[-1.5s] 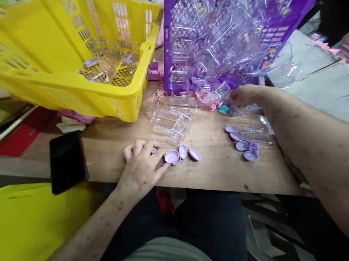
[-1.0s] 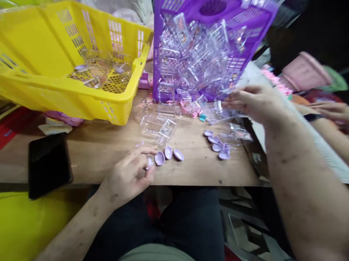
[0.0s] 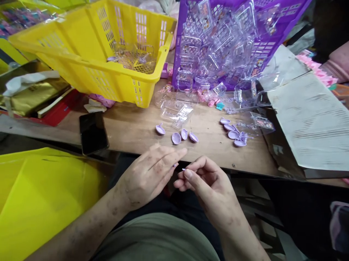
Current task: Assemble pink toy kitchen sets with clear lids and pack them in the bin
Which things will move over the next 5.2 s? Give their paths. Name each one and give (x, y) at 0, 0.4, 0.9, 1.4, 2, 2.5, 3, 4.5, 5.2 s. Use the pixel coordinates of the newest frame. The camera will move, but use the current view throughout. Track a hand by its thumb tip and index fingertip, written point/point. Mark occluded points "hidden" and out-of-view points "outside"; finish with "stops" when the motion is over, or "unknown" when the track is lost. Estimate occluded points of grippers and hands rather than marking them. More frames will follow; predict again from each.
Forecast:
purple oval toy dish: (172, 153) (174, 165) (170, 166) (173, 164) (174, 164) (182, 169) (176, 154) (145, 126) (145, 126)
purple oval toy dish: (176, 138) (176, 138) (176, 138) (176, 138) (176, 138) (176, 138) (176, 138) (177, 142) (173, 146)
tiny purple plastic peg: (184, 170) (190, 165) (185, 166) (190, 165) (189, 163) hidden hidden hidden hidden
left hand: (172, 166)/(186, 153) (174, 169)/(191, 147) (175, 165)/(184, 154) (180, 161)/(189, 162) (177, 165)/(186, 157) (187, 172)/(194, 155) (176, 153)/(181, 139) (178, 146)/(182, 140) (173, 141)/(180, 136)
right hand: (183, 168)/(187, 173) (189, 166)/(193, 170) (183, 168)/(187, 167) (185, 168)/(194, 169) (188, 164)/(192, 166) (189, 161)/(193, 163) (184, 155)/(185, 149) (233, 99)/(233, 97) (233, 98)/(235, 100)

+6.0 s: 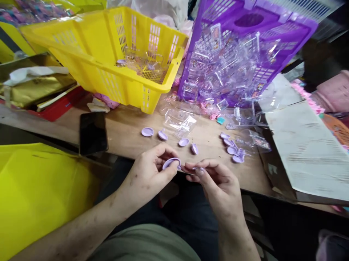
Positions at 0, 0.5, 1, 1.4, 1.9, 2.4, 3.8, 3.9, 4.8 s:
purple oval toy dish: (171, 164) (168, 172) (171, 169) (169, 170) (170, 173) (172, 166) (152, 145) stops
purple oval toy dish: (184, 142) (184, 142) (184, 142) (184, 142) (184, 142) (184, 142) (187, 143) (189, 142) (184, 171)
tiny purple plastic peg: (192, 169) (180, 177) (183, 176) (179, 177) (181, 179) hidden hidden hidden hidden
left hand: (179, 164)/(177, 161) (178, 171)/(174, 170) (179, 167)/(175, 167) (178, 169)/(174, 168) (179, 170)/(173, 172) (183, 167)/(173, 166) (184, 145)/(186, 146) (186, 146)/(188, 146) (190, 183)/(190, 162)
right hand: (195, 167)/(194, 168) (184, 177)/(183, 178) (186, 178)/(182, 176) (181, 179)/(179, 176) (182, 178)/(181, 184) (180, 170)/(176, 167) (227, 127)/(229, 124) (228, 127)/(229, 124) (219, 176)/(220, 173)

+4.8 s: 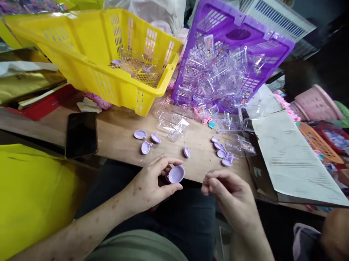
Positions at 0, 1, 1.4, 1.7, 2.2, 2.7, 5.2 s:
purple oval toy dish: (176, 174) (166, 178) (163, 184) (164, 186) (164, 185) (165, 187) (160, 143)
purple oval toy dish: (187, 152) (187, 152) (187, 152) (187, 152) (187, 152) (187, 152) (179, 160)
tiny purple plastic peg: hidden (178, 200) (180, 191) (175, 192) (173, 191) hidden hidden
left hand: (181, 186)/(182, 165) (167, 175)/(168, 177) (173, 184)/(171, 184) (173, 186)/(170, 185) (173, 186)/(169, 186) (168, 187)/(169, 190) (182, 168)/(182, 162)
right hand: (209, 179)/(210, 177) (180, 196)/(180, 199) (180, 193)/(183, 191) (177, 195)/(179, 194) (178, 196)/(176, 196) (174, 196)/(171, 199) unknown

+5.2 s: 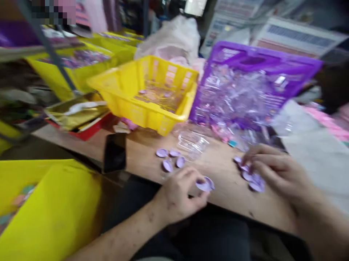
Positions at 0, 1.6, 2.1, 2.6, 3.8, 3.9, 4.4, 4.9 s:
purple oval toy dish: (204, 184) (195, 187) (194, 185) (195, 191) (204, 252) (204, 252) (203, 255) (202, 250)
left hand: (209, 194)/(208, 187) (197, 192)/(199, 192) (196, 189)/(196, 188) (199, 200)/(200, 194) outside outside outside outside

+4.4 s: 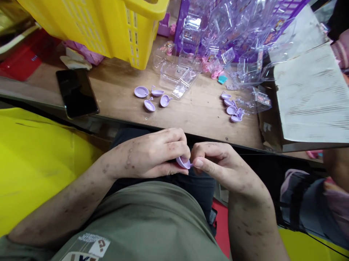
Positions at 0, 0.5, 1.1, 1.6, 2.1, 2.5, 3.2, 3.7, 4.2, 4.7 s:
purple oval toy dish: (183, 162) (183, 160) (177, 159) (176, 158) (166, 125) (149, 105) (156, 101) (188, 117) hidden hidden
bunch of purple toy dishes: (232, 108) (232, 108) (232, 108) (232, 108) (232, 108) (232, 108) (221, 101) (217, 103) (231, 114) (227, 114)
tiny purple plastic peg: (192, 165) (191, 160) (191, 155) (187, 152) hidden hidden hidden hidden hidden hidden
left hand: (186, 170)/(185, 166) (187, 173)/(185, 164) (182, 168)/(181, 159) (179, 165)/(177, 158) (166, 128)/(168, 121) (163, 103)/(143, 86) (156, 103)/(157, 98) (184, 114)/(190, 108) (223, 114)/(229, 97) (227, 94)/(227, 95)
right hand: (191, 160)/(200, 175) (184, 164)/(194, 179) (194, 149)/(188, 173) (184, 155)/(186, 167) (180, 136)/(178, 134) (216, 114)/(222, 105) (221, 103)/(220, 103) (217, 105)/(213, 105) (223, 116)/(236, 101) (218, 115)/(223, 107)

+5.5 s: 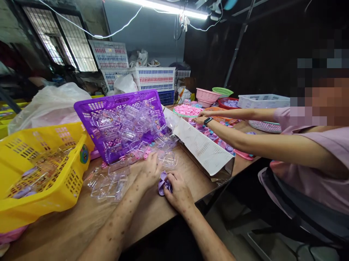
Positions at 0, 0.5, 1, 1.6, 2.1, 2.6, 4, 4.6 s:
bunch of purple toy dishes: (164, 184) (186, 169) (190, 168) (188, 168) (186, 169) (186, 169) (186, 169) hidden
clear plastic lid with sticker: (167, 160) (144, 179) (147, 180) (133, 181) hidden hidden (65, 248) (70, 247)
pink toy kitchen set: hidden hidden hidden (210, 180) (210, 180) (108, 235) (111, 230) (115, 225)
left hand: (159, 162)/(161, 155) (144, 184)/(139, 171) (144, 191)/(144, 176) (143, 195)/(142, 175) outside/(133, 212) (119, 258)/(100, 217) outside/(89, 220) outside/(90, 219)
right hand: (167, 187)/(165, 183) (186, 169)/(186, 165) (184, 170)/(188, 164) unknown

